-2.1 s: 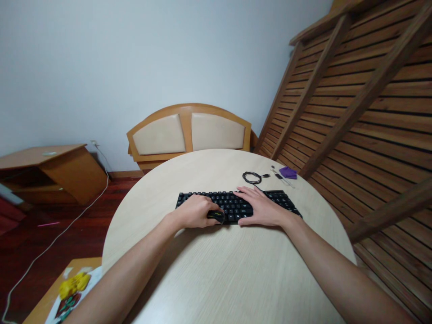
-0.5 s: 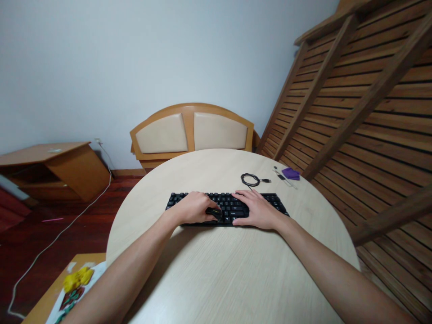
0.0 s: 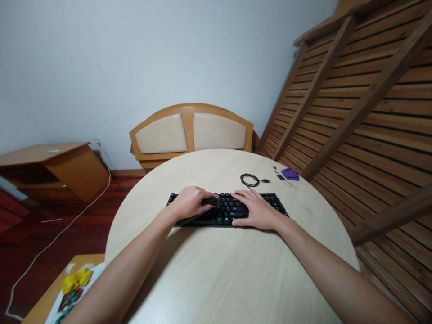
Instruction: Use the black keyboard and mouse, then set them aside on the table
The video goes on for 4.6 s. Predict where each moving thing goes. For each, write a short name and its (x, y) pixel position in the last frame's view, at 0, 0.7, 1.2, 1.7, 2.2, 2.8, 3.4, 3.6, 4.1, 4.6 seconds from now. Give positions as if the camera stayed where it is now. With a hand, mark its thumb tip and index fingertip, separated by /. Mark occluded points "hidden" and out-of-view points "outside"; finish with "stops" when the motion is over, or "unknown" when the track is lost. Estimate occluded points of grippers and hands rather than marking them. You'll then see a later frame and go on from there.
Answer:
black keyboard: (227, 210) (226, 209) (225, 208) (224, 210) (224, 210) (223, 209) (212, 214) stops
gray cleaning cloth: (209, 202) (215, 202) (222, 221) (220, 196) (219, 198) (225, 219) (220, 200) (220, 201) (221, 212) (223, 232)
left hand: (212, 204)/(218, 197) (218, 206)/(222, 199) (225, 227)/(230, 222) (220, 198)/(228, 191) (221, 202)/(227, 196) (223, 223)/(232, 218) (216, 202)/(227, 196) (219, 204)/(226, 197) (219, 213)/(229, 208) (222, 238)/(228, 238)
right hand: (234, 225)/(231, 195) (234, 224)/(230, 195) (234, 225)/(230, 195) (234, 226)/(231, 194) (248, 228)/(240, 193) (246, 228)/(240, 193) (234, 233)/(229, 197) (234, 235)/(229, 197) (243, 234)/(235, 196) (243, 234)/(235, 196)

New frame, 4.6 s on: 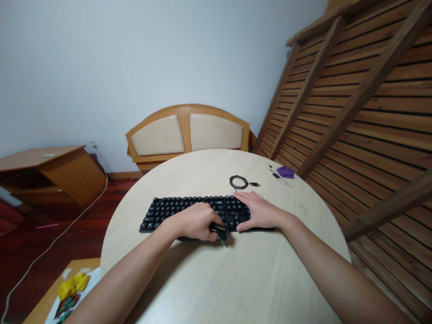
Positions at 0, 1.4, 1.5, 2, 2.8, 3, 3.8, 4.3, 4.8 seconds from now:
gray cleaning cloth: (218, 231) (234, 192) (234, 192) (235, 195) (234, 196) (228, 194) (233, 213) (236, 219) (227, 193)
left hand: (217, 237)/(223, 237) (226, 232)/(222, 196) (226, 232)/(222, 196) unknown
right hand: (238, 232)/(230, 195) (236, 198)/(233, 194) (234, 200)/(232, 195) (240, 203)/(232, 195) (239, 203)/(233, 197) (232, 201)/(225, 195) (241, 222)/(229, 214) (245, 226)/(233, 222) (234, 201)/(224, 193)

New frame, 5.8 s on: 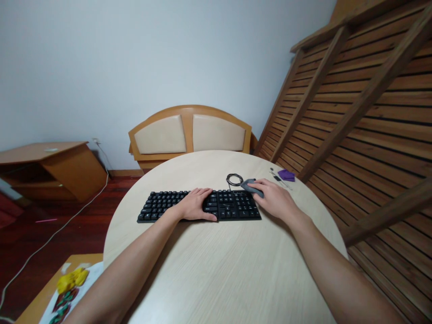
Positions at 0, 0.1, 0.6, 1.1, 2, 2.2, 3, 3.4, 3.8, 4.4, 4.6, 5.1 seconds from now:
gray cleaning cloth: (252, 187) (250, 189) (241, 198) (255, 213) (268, 217) (272, 223) (233, 211) (235, 218) (244, 209) (217, 193) (223, 193) (217, 189)
left hand: (217, 222)/(214, 191) (216, 222)/(214, 190) (217, 221)/(214, 190) (217, 221)/(215, 190) (217, 221)/(215, 190) (217, 221)/(214, 190) (217, 223)/(215, 190) (216, 223)/(214, 190) (207, 223)/(206, 189) (211, 225)/(209, 191) stops
right hand: (256, 193)/(248, 185) (254, 194)/(246, 187) (249, 205)/(239, 199) (258, 217)/(246, 214) (264, 215)/(257, 210) (268, 220)/(260, 217) (238, 217)/(230, 214) (246, 222)/(235, 222) (251, 214)/(241, 211) (223, 198)/(213, 197) (231, 199)/(220, 198) (224, 193)/(214, 194)

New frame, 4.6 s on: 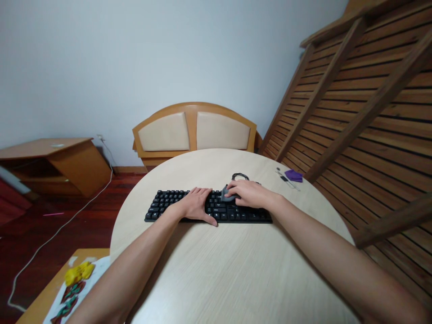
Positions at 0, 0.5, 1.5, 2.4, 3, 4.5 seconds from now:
gray cleaning cloth: (229, 193) (223, 189) (240, 196) (232, 197) (258, 206) (222, 203)
right hand: (238, 199)/(226, 198) (231, 194)/(220, 193) (249, 202)/(237, 202) (242, 204)/(230, 202) (270, 212)/(256, 208) (228, 209)/(221, 205)

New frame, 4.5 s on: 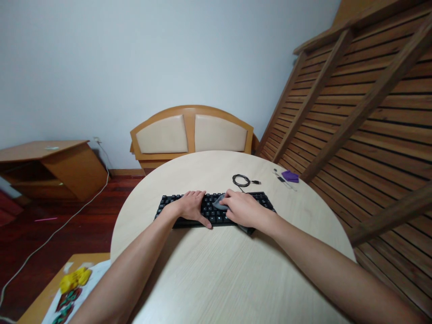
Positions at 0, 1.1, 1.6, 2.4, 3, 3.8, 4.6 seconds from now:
black keyboard: (215, 210) (220, 208) stops
gray cleaning cloth: (222, 203) (211, 207) (232, 224) (202, 172) (205, 210) (196, 194) (185, 206)
left hand: (210, 227)/(208, 193) (202, 226)/(205, 193) (214, 213)/(217, 192) (204, 173)/(202, 163) (194, 213)/(210, 207) (185, 195)/(198, 189) (172, 206)/(189, 199)
right hand: (228, 210)/(221, 206) (216, 215)/(209, 209) (225, 210)/(219, 205) (239, 196)/(236, 187) (233, 228)/(227, 197) stops

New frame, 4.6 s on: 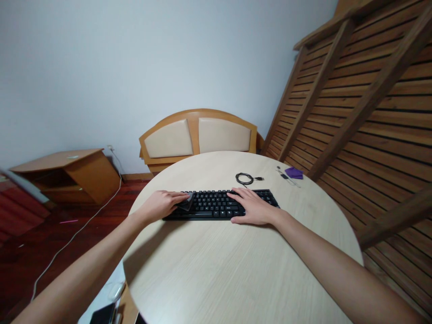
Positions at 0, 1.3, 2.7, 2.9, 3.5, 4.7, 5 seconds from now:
black keyboard: (221, 204) (226, 203) (221, 204) (221, 204) (224, 206) (241, 189) (246, 186)
gray cleaning cloth: (185, 202) (215, 198) (307, 184) (304, 182) (310, 184) stops
coiled black USB cable: (244, 178) (244, 178) (244, 178) (244, 178) (244, 178) (262, 182) (268, 184)
left hand: (175, 203)/(191, 197) (217, 192)/(217, 189) (217, 223)/(217, 192) (216, 223)/(215, 192) (205, 215)/(211, 194) (230, 191)/(228, 180) (235, 189)/(237, 184)
right hand: (232, 222)/(228, 195) (231, 214)/(227, 195) (312, 180)/(318, 181) (307, 174)/(312, 174) (259, 191)/(260, 194) (253, 192)/(259, 191) (271, 184)/(271, 187)

